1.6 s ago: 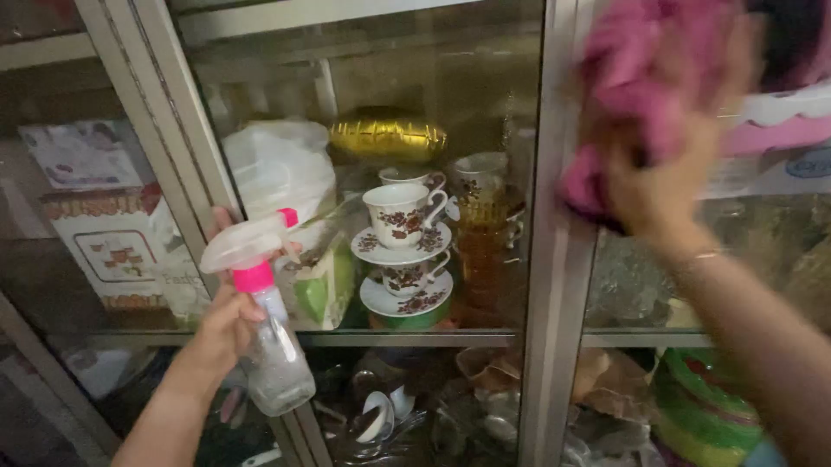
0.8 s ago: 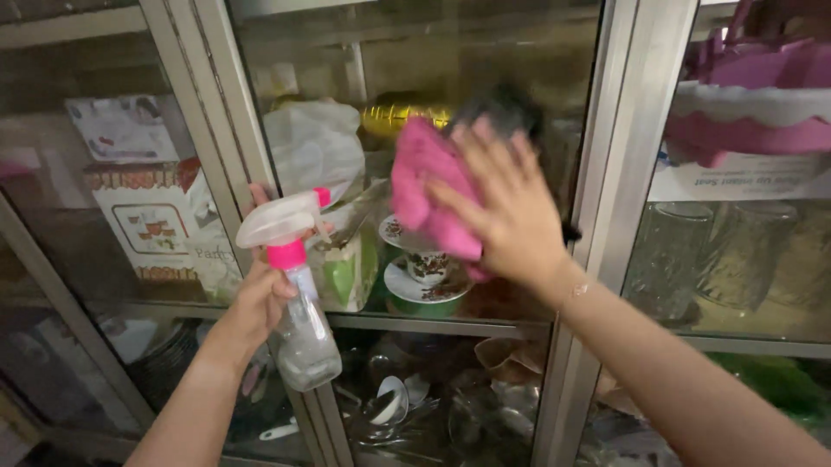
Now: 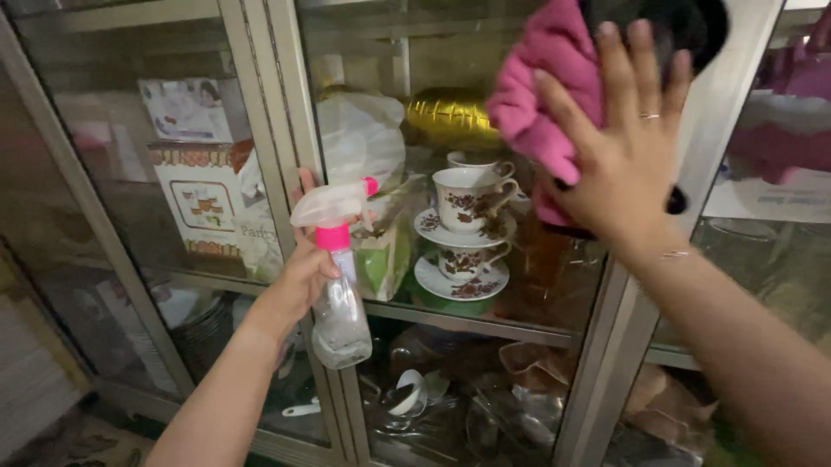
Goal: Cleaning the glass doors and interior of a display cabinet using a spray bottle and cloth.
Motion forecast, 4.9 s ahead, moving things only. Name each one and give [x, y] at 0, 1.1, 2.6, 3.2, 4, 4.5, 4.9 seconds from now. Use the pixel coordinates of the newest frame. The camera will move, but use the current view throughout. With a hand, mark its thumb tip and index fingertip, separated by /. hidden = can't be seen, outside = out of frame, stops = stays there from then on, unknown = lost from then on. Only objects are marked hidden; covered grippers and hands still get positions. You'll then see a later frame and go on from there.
clear spray bottle with pink collar: [338, 279] [329, 275] [319, 280] [357, 302] [531, 311] [560, 162] [558, 238]
pink and grey cleaning cloth: [597, 104] [593, 140] [404, 170] [473, 240] [549, 229] [577, 98] [563, 147]
left hand: [332, 269]/[345, 205] [326, 267]/[343, 218] [319, 271]/[331, 220] [358, 290]/[373, 250] [547, 295]/[558, 233] [589, 146]/[605, 78] [579, 232]/[588, 151]
right hand: [527, 144]/[538, 73] [579, 185]/[575, 123] [393, 253]/[368, 170] [473, 300]/[441, 242] [573, 272]/[551, 223] [579, 156]/[577, 108] [557, 203]/[553, 123]

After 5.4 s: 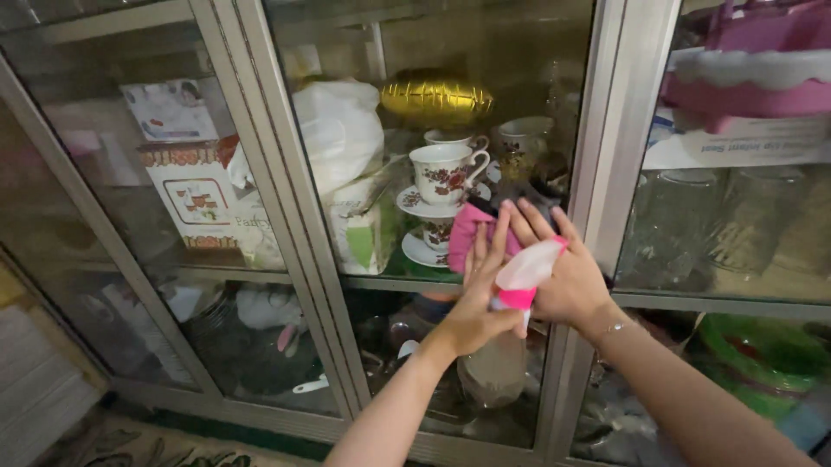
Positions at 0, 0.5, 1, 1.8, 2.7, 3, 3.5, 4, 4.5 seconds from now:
clear spray bottle with pink collar: [506, 324] [522, 318] [572, 270] [705, 173] [695, 193] [686, 194] [688, 196] [688, 189] [674, 191]
pink and grey cleaning cloth: [500, 236] [515, 255] [528, 243] [389, 222] [409, 154] [490, 224] [462, 155] [439, 112] [475, 185]
left hand: [530, 317]/[520, 223] [523, 301]/[538, 241] [564, 263]/[524, 206] [429, 246]/[415, 191] [447, 167]/[432, 108] [491, 246]/[524, 225] [500, 184]/[496, 125] [477, 123]/[454, 56] [471, 229]/[513, 187]
right hand: [510, 292]/[497, 238] [554, 344]/[526, 287] [594, 340]/[587, 259] [663, 247]/[705, 171] [660, 264]/[708, 180] [657, 267]/[698, 193] [656, 266]/[700, 187] [665, 261]/[690, 189] [656, 261]/[680, 199]

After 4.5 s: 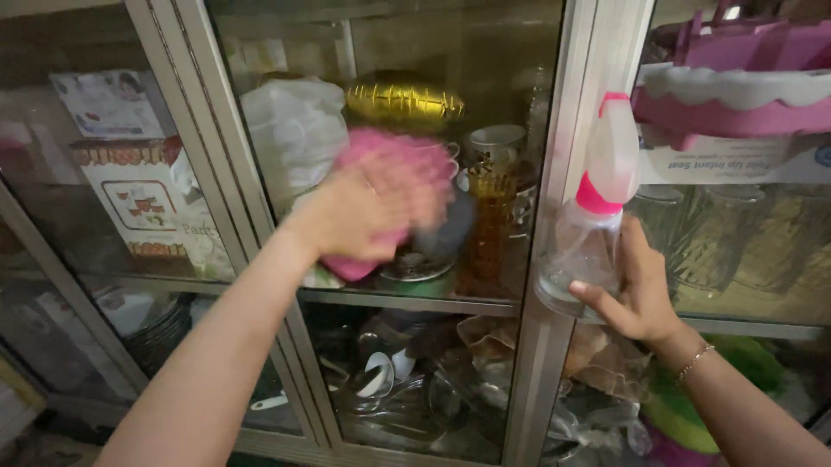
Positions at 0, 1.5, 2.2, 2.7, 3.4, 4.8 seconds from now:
pink and grey cleaning cloth: [396, 201] [315, 185] [349, 180] [417, 273] [438, 270] [380, 269]
left hand: [394, 248]/[435, 204] [368, 227]/[381, 176] [399, 207]/[386, 143] [412, 304]/[456, 283] [425, 308]/[468, 298] [372, 312]/[418, 299]

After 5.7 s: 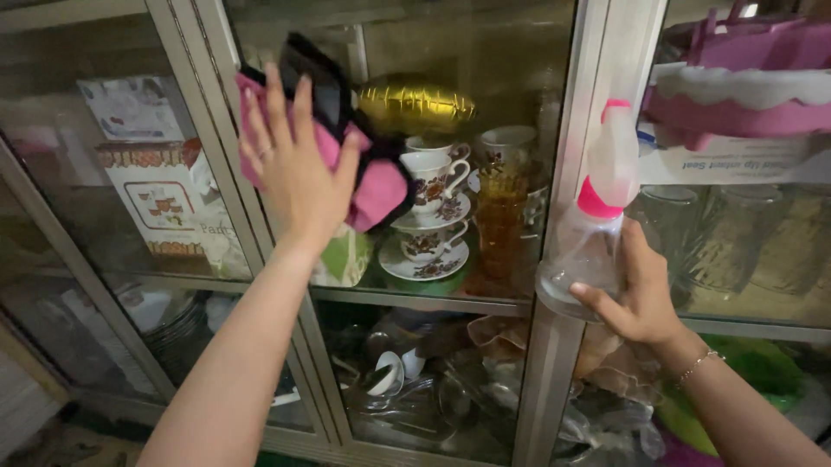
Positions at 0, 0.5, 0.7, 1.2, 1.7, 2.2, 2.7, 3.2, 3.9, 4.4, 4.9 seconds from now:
pink and grey cleaning cloth: [319, 136] [442, 132] [405, 65] [425, 101] [303, 231] [308, 304] [388, 178] [382, 215] [354, 202] [411, 271] [458, 252]
left hand: [360, 139]/[317, 81] [450, 181]/[500, 131] [440, 38]/outside [458, 144]/[479, 68] [340, 234]/[310, 192] [345, 308]/[320, 274] [440, 191]/[414, 136] [409, 260]/[442, 224] [390, 226]/[396, 179] [389, 319]/[445, 303] [449, 294]/[488, 265]

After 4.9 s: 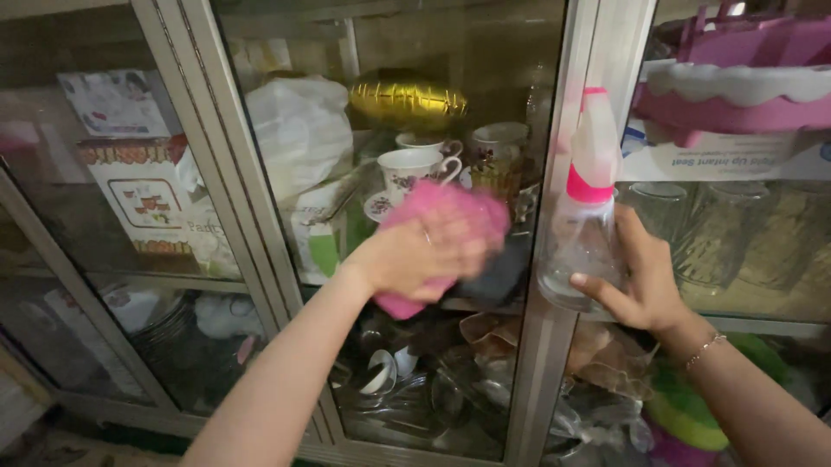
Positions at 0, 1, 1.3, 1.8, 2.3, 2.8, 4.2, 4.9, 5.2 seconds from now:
pink and grey cleaning cloth: [448, 244] [415, 271] [335, 134] [480, 240] [330, 190] [471, 216] [302, 167] [511, 131] [418, 117]
left hand: [439, 286]/[478, 257] [405, 314]/[453, 300] [392, 161]/[371, 97] [508, 280]/[529, 231] [369, 221]/[371, 164] [466, 267]/[517, 231] [339, 169]/[297, 128] [534, 168]/[563, 100] [446, 164]/[473, 107]

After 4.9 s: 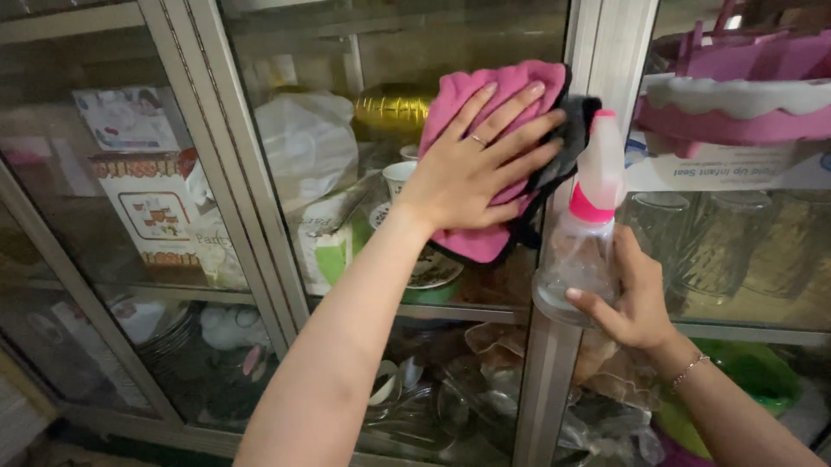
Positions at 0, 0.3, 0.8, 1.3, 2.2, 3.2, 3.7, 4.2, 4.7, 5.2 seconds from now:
clear spray bottle with pink collar: [586, 223] [589, 225] [594, 225] [594, 231] [609, 240] [452, 314] [403, 359] [381, 371] [359, 383] [228, 318]
pink and grey cleaning cloth: [500, 156] [410, 141] [196, 172] [170, 270] [202, 182] [270, 202] [238, 297] [230, 238] [203, 283] [198, 327]
left hand: [523, 191]/[550, 127] [437, 186]/[463, 132] [227, 173]/[182, 138] [166, 244]/[128, 249] [234, 182]/[196, 148] [278, 211]/[268, 177] [251, 289]/[227, 271] [222, 226]/[191, 208] [202, 265]/[176, 251] [185, 302]/[162, 286]
right hand: [574, 290]/[595, 232] [574, 292]/[594, 235] [577, 294]/[597, 231] [571, 296]/[596, 225] [580, 300]/[605, 236] [480, 397]/[467, 344] [373, 383]/[380, 328] unknown

